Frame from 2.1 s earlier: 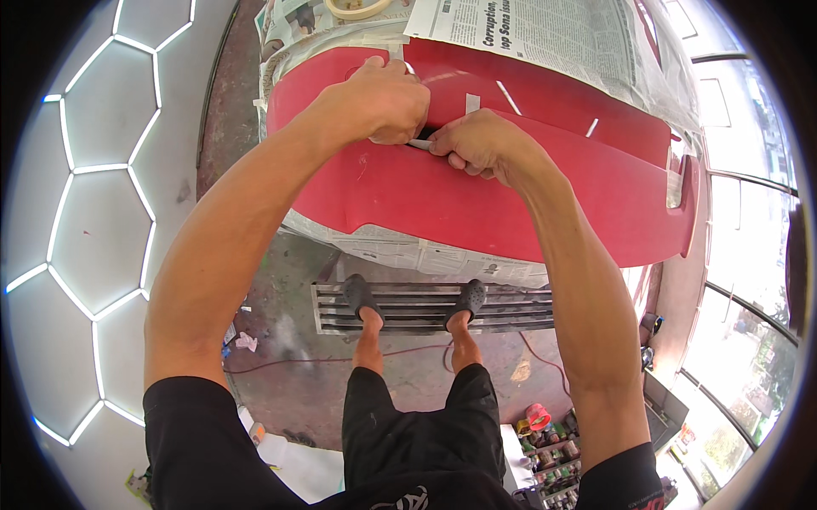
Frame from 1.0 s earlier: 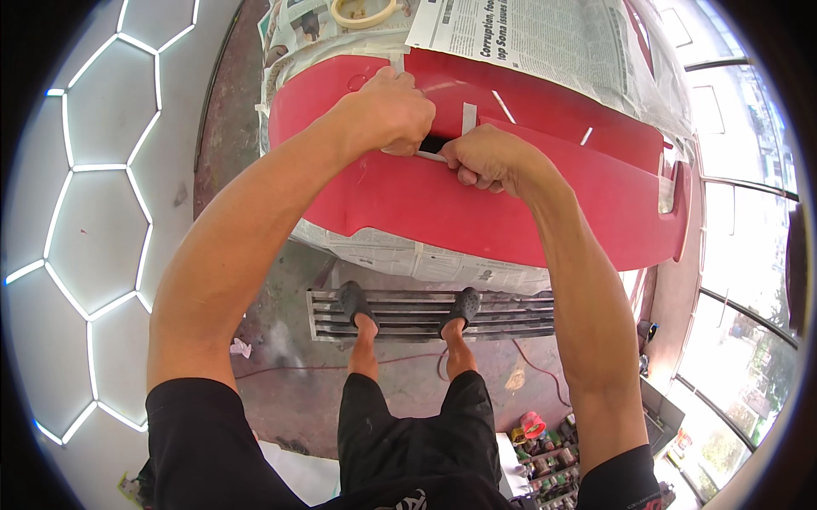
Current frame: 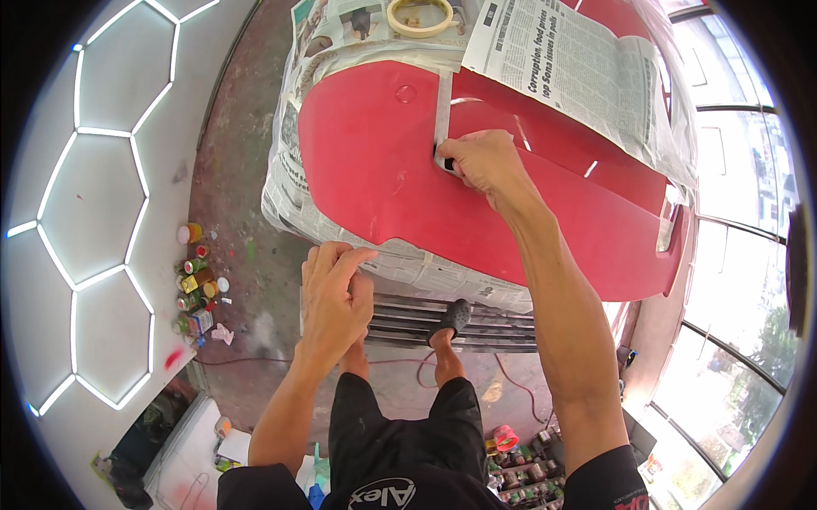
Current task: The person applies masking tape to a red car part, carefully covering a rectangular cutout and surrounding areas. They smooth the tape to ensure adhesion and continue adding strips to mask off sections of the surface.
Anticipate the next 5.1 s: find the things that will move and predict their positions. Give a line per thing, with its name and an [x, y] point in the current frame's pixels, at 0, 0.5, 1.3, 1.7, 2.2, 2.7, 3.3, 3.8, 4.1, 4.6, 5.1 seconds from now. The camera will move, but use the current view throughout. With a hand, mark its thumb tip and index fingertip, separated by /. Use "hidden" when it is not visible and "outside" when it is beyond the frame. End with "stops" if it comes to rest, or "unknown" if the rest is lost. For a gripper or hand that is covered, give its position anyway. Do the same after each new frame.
masking tape strip: [443, 167] [445, 171] [442, 165] [444, 167] [448, 169] [449, 168] [446, 165] [440, 162] [441, 160] [455, 169] [466, 176]
left hand: [357, 276]/[373, 254] [354, 296]/[367, 274] [357, 302]/[369, 281] [354, 303]/[365, 283] [350, 304]/[364, 284] [348, 306]/[362, 285] [358, 254]/[379, 230] [378, 186]/[402, 165] [402, 170]/[424, 151] [410, 157]/[427, 148] [450, 162]/[437, 148]
right hand: [445, 152]/[454, 164] [450, 152]/[460, 169] [443, 148]/[453, 158] [442, 149]/[452, 160] [453, 159]/[466, 171] [448, 163]/[469, 173] [442, 150]/[450, 169] [437, 157]/[435, 168] [439, 159]/[443, 163] [447, 157]/[456, 163] [469, 173]/[475, 173]

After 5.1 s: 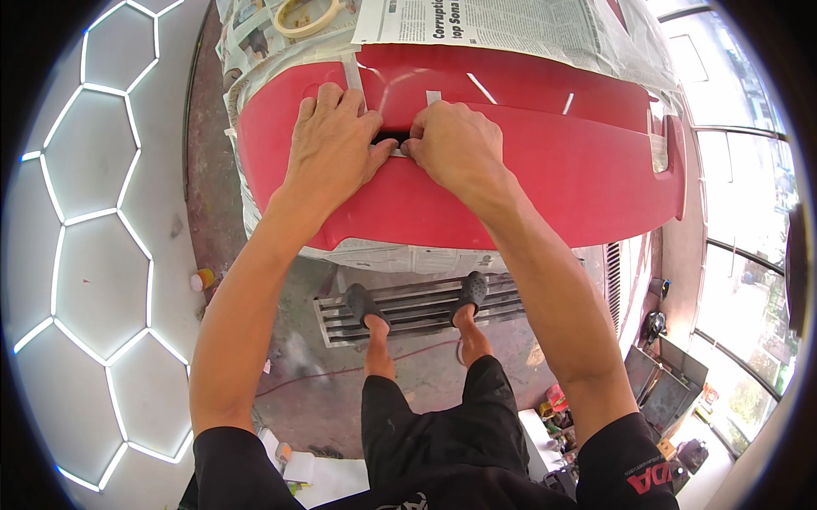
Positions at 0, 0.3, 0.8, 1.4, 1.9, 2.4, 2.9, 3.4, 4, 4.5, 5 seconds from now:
masking tape roll: [306, 15] [306, 15] [306, 15] [212, 127] [276, 306] [349, 294] [356, 366] [343, 399] [338, 391] [335, 389] [336, 374]
left hand: [386, 143]/[366, 134] [381, 133]/[366, 127] [300, 44]/[294, 16] [245, 144]/[236, 143] [295, 336]/[289, 316] [366, 319]/[355, 293] [377, 373]/[373, 363] [355, 403]/[355, 397] [350, 396]/[350, 390] [346, 397]/[345, 390] [343, 386]/[345, 378]
right hand: [412, 147]/[421, 145] [417, 139]/[429, 141] [482, 250]/[484, 256] [397, 141]/[394, 161] [355, 244]/[359, 215] [359, 319]/[353, 298] [383, 123]/[397, 116] [381, 123]/[391, 114] [383, 121]/[388, 117] [380, 114]/[379, 99] [367, 104]/[384, 100]

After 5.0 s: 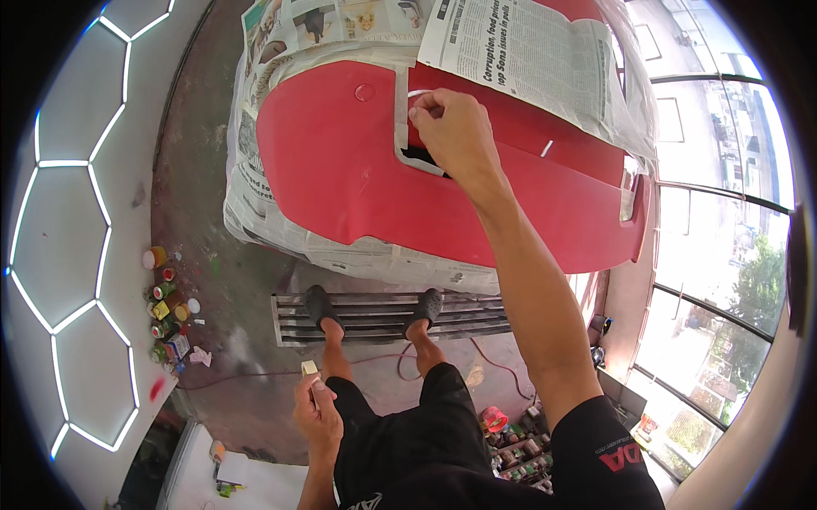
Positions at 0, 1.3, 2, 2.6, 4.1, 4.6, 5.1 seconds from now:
masking tape roll: [309, 371] [360, 6] [369, 23] stops
curved masking tape strip: hidden [564, 249] [474, 151] [471, 158] hidden [449, 162] [452, 161]
left hand: [318, 383]/[318, 376] [394, 33]/[417, 6] [466, 188]/[469, 166] [453, 174]/[459, 164] [440, 168]/[441, 162] [448, 168]/[435, 161] [447, 168]/[438, 161]
right hand: [405, 117]/[416, 117] [591, 244]/[590, 238] [478, 152]/[492, 132] [493, 148]/[508, 132] [549, 189]/[555, 178] [509, 178]/[504, 165] [465, 167]/[451, 160]

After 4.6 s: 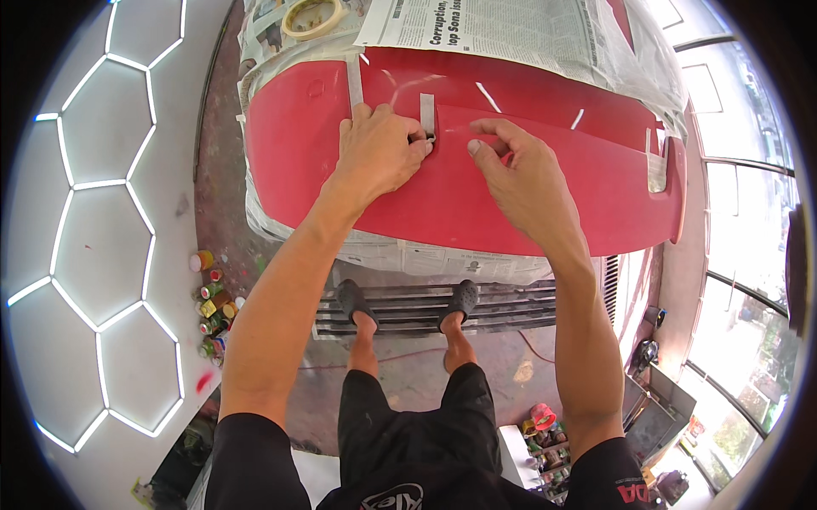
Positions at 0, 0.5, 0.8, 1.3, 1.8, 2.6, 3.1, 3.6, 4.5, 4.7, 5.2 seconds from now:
left hand: [426, 147]/[415, 142] [423, 147]/[416, 141] [421, 147]/[413, 138] [404, 154]/[400, 151] [394, 125]/[396, 121] [398, 139]/[403, 136] [396, 136]/[397, 132] [395, 147]/[397, 142] [390, 136]/[401, 139] [388, 140]/[402, 144] [388, 142]/[400, 147]
right hand: [479, 145]/[480, 133] [444, 143]/[432, 139] [442, 143]/[433, 141] [451, 143]/[431, 143] [462, 143]/[436, 138] [463, 145]/[435, 146] [459, 150]/[452, 154] [462, 150]/[437, 148] [466, 150]/[441, 152] [465, 151]/[440, 151] [459, 153]/[448, 159]

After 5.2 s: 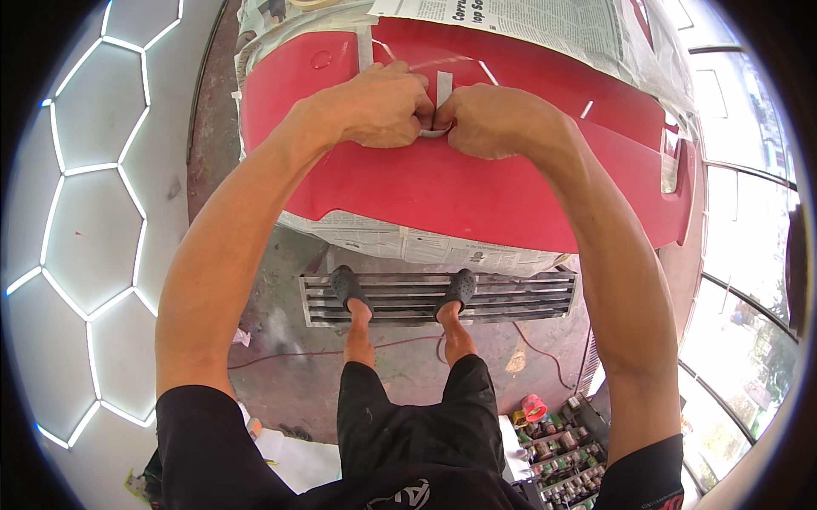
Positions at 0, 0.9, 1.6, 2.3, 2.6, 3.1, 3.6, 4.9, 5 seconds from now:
left hand: [398, 121]/[409, 127] [429, 131]/[424, 136] [433, 120]/[426, 127] [429, 118]/[421, 125] [435, 119]/[408, 122] [427, 111]/[392, 105] [426, 128]/[397, 118] [422, 123]/[402, 115] [420, 123]/[404, 116]
right hand: [474, 137]/[460, 143] [541, 147]/[519, 121] [533, 236]/[530, 216] [521, 243]/[519, 220] [491, 168]/[485, 156] [455, 106]/[452, 105] [457, 108]/[458, 105] [448, 129]/[452, 121] [446, 128]/[450, 120]

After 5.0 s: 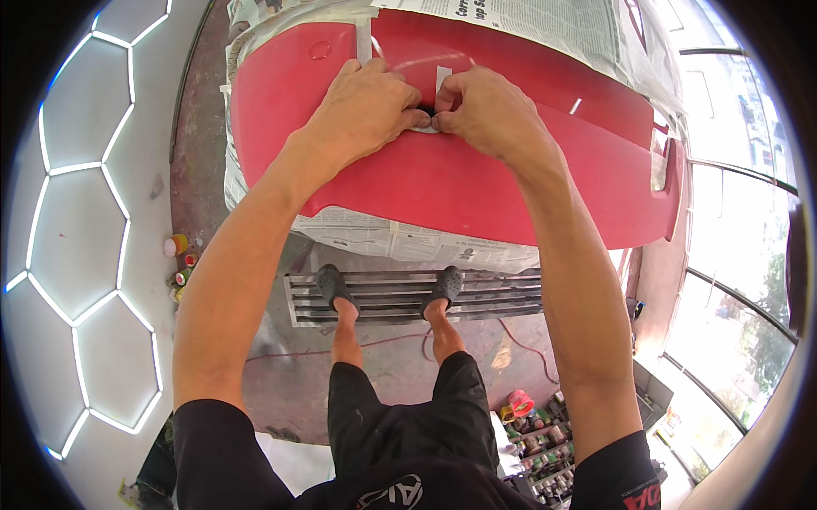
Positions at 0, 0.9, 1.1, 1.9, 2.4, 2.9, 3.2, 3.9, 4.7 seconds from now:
masking tape roll: outside outside outside [389, 246] [368, 274] [311, 191] [335, 126] [378, 90] [378, 88]
small masking tape piece: hidden hidden hidden hidden [468, 162] [437, 97] [440, 102] hidden hidden
left hand: [418, 118]/[402, 111] [392, 111]/[376, 98] [384, 64]/[378, 50] [397, 289]/[390, 262] [434, 296]/[433, 273] [388, 201]/[386, 162] [401, 158]/[409, 124] [413, 139]/[439, 120] [420, 133]/[435, 123]
right hand: [445, 123]/[449, 115] [450, 111]/[450, 111] [466, 113]/[473, 119] [412, 284]/[415, 201] [481, 163]/[476, 154] [438, 96]/[445, 91] [441, 101]/[449, 100] stops

